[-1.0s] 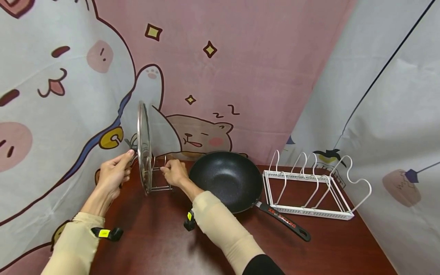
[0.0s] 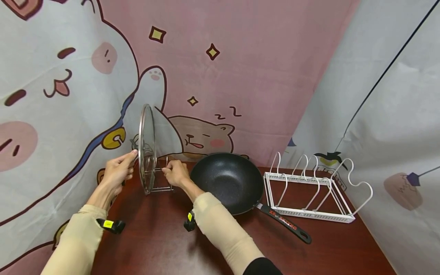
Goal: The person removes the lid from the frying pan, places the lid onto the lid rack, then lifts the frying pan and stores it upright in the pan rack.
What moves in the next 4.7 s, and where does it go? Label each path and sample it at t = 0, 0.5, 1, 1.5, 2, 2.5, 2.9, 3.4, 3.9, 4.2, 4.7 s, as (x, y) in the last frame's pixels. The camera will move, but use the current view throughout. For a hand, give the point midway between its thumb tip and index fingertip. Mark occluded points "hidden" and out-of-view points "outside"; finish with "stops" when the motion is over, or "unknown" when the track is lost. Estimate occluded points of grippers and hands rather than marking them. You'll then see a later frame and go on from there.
glass pan lid: (147, 149) (145, 149) (140, 149) (137, 151) (140, 152) (143, 154) stops

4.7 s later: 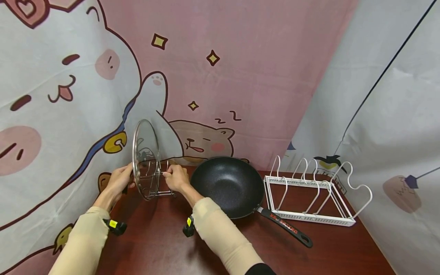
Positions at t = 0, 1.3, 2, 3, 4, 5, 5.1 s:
left hand: (143, 165) (138, 163) (137, 163) (130, 163) (137, 155) (178, 167) (183, 170)
right hand: (170, 176) (169, 175) (174, 173) (183, 183) (202, 192) (224, 197) (226, 198)

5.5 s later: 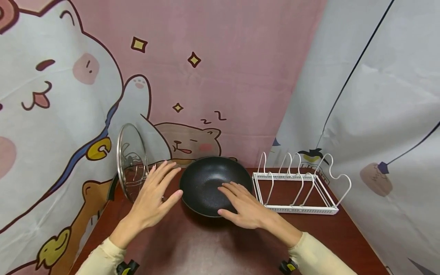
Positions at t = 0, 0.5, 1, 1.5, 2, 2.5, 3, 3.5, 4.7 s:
left hand: (185, 181) (194, 187) (198, 193) (202, 198) (198, 199) (196, 201) (194, 202) (193, 202) (192, 199)

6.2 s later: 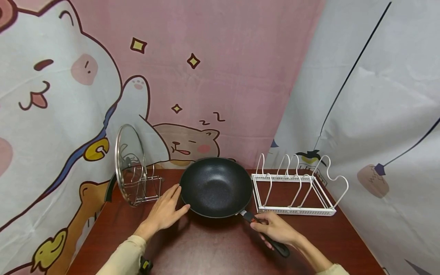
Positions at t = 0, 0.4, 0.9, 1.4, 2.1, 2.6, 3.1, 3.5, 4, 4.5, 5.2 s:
right hand: (257, 229) (256, 230) (254, 231) (254, 232) (251, 234) (249, 236) (246, 237) (245, 238) (242, 241) (240, 243) (237, 244)

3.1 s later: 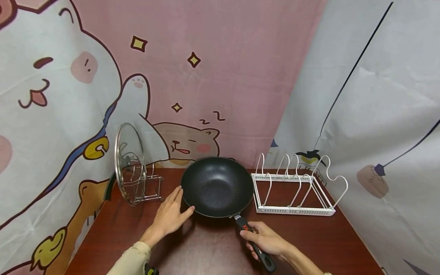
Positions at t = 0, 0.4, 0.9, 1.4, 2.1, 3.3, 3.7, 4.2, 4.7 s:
right hand: (246, 237) (244, 238) (242, 241) (239, 242) (236, 243) (232, 242) (229, 241) (226, 240) (223, 240)

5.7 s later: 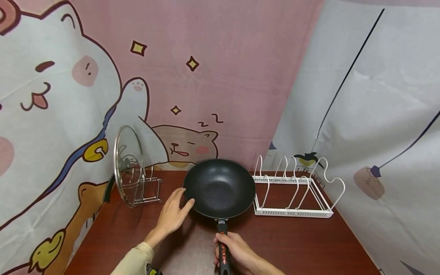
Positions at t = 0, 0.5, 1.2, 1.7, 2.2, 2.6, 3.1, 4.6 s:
left hand: (194, 194) (201, 200) (215, 229) (223, 244) (229, 251) (232, 252) (238, 259) (237, 258)
right hand: (218, 240) (226, 235) (227, 229) (226, 227) (223, 227) (221, 227) (217, 227) (215, 225)

